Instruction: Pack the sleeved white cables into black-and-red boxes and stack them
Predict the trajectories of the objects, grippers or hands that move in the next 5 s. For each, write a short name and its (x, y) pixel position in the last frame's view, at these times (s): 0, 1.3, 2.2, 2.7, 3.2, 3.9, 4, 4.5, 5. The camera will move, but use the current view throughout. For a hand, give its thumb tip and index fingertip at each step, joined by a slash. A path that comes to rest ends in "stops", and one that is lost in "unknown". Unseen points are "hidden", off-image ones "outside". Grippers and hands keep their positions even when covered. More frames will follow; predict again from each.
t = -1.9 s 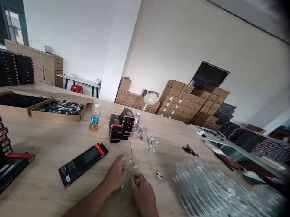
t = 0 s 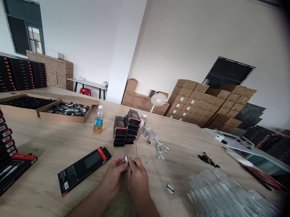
white cable in clear sleeve: (127, 169) (129, 178) (127, 171) (133, 164) (136, 178) (144, 163) (143, 163) hidden hidden
black-and-red box: (84, 170) (84, 170) (84, 170) (84, 170) (84, 170) (118, 173) (119, 173) (122, 165) (134, 189)
left hand: (130, 163)/(128, 156) (129, 162)/(129, 154) (126, 158)/(124, 148) (132, 170)/(126, 153) (132, 181)/(135, 165) (117, 178)/(123, 159) (118, 178)/(123, 159) (125, 168)/(124, 150) (129, 168)/(128, 155)
right hand: (131, 164)/(126, 156) (133, 165)/(130, 155) (129, 167)/(134, 154) (136, 164)/(139, 153) (150, 161)/(151, 152) (162, 161)/(166, 161) (162, 161)/(165, 160) (133, 169)/(132, 159) (140, 164)/(139, 157)

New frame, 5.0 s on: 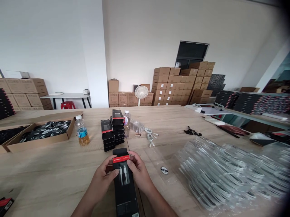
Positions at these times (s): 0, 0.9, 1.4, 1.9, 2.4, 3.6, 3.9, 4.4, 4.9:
black-and-red box: (124, 186) (123, 192) (125, 193) (119, 188) (128, 168) (74, 183) outside outside outside
left hand: (118, 167)/(117, 155) (121, 168)/(120, 161) (124, 171)/(126, 164) (117, 163)/(118, 163) (119, 180)/(120, 156) (65, 202)/(65, 172) outside outside (108, 155)/(109, 155)
right hand: (128, 159)/(127, 153) (127, 164)/(129, 168) (128, 168)/(131, 169) (126, 171)/(122, 165) (133, 156)/(136, 147) (118, 175)/(114, 160) (117, 175)/(113, 171) (118, 175)/(114, 174) (124, 168)/(119, 171)

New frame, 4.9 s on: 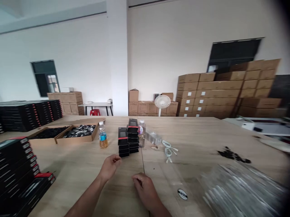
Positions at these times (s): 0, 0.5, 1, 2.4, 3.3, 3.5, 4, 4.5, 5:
coiled white cable: (169, 154) (166, 153) (157, 151) (138, 172) (135, 171) (135, 171) (137, 172) (147, 173) (147, 194)
left hand: (121, 161)/(121, 161) (130, 169)/(129, 174) (126, 161)/(128, 161) (135, 172)/(135, 177) (133, 167)/(130, 178) (132, 168)/(129, 178) (138, 174)/(134, 183) (137, 172)/(141, 178) (137, 182)/(139, 178)
right hand: (134, 178)/(129, 180) (162, 161)/(164, 156) (164, 153)/(161, 153) (142, 163)/(139, 165) (137, 171)/(136, 178) (141, 168)/(139, 166) (144, 165)/(142, 167) (147, 162)/(146, 166) (143, 185)/(145, 192)

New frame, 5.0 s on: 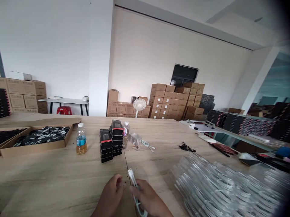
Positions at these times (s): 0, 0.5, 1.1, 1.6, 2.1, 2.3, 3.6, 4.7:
coiled white cable: (137, 194) (141, 159) (129, 171) (132, 172) (120, 175) (118, 175) (118, 188) (108, 179)
clear plastic sleeve with round sticker: hidden hidden (120, 179) (115, 178) (115, 177) (114, 178) (113, 181) (104, 178)
left hand: (124, 184)/(125, 179) (120, 191)/(121, 175) (116, 172)/(107, 165) (111, 170)/(108, 168) (116, 169)/(112, 168) (116, 167)/(112, 169) (114, 164)/(113, 164) (101, 164)/(100, 166)
right hand: (131, 186)/(133, 192) (137, 162)/(140, 167) (126, 178)/(128, 175) (129, 163)/(132, 172) (120, 172)/(121, 182) (118, 174)/(119, 184) (117, 173)/(118, 180) (118, 183)/(113, 181)

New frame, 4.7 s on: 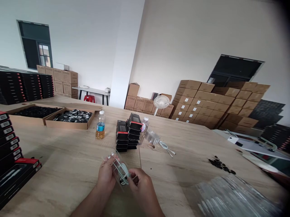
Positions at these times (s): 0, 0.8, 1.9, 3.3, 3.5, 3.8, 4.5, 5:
coiled white cable: (121, 172) (117, 169) (124, 187) (129, 198) (130, 198) (131, 197) (129, 189) (132, 171)
clear plastic sleeve with round sticker: (119, 170) (116, 168) (124, 182) (129, 194) (130, 194) (131, 194) (130, 186) (134, 170)
black-and-red box: (122, 127) (122, 127) (122, 127) (122, 127) (123, 128) (109, 134) (92, 192) (106, 193)
left hand: (116, 155)/(115, 156) (112, 151)/(111, 154) (130, 162)/(126, 165) (122, 144)/(119, 141) (124, 137)/(121, 137) (103, 138)/(100, 134) (101, 172)/(89, 156) outside/(102, 176)
right hand: (131, 179)/(126, 175) (122, 175)/(124, 170) (126, 179)/(126, 174) (137, 165)/(136, 160) (138, 165)/(137, 160) (139, 165)/(137, 160) (145, 162)/(143, 160) (152, 162)/(152, 159)

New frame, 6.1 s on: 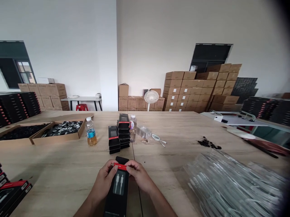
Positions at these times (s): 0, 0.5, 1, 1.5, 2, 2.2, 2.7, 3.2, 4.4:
black-and-red box: (118, 188) (117, 187) (118, 193) (118, 194) (114, 188) (118, 176) (113, 165) (3, 198) hidden
left hand: (118, 164)/(119, 165) (117, 163)/(119, 164) (121, 169)/(120, 163) (122, 172)/(124, 169) (115, 162)/(116, 164) (118, 167)/(113, 151) (109, 175)/(110, 150) outside (72, 132)/(70, 130)
right hand: (125, 166)/(125, 168) (125, 163)/(125, 160) (125, 168)/(129, 171) (127, 169)/(132, 172) (123, 169)/(121, 165) (129, 158)/(129, 157) (130, 159)/(127, 158) (123, 163)/(122, 165) unknown

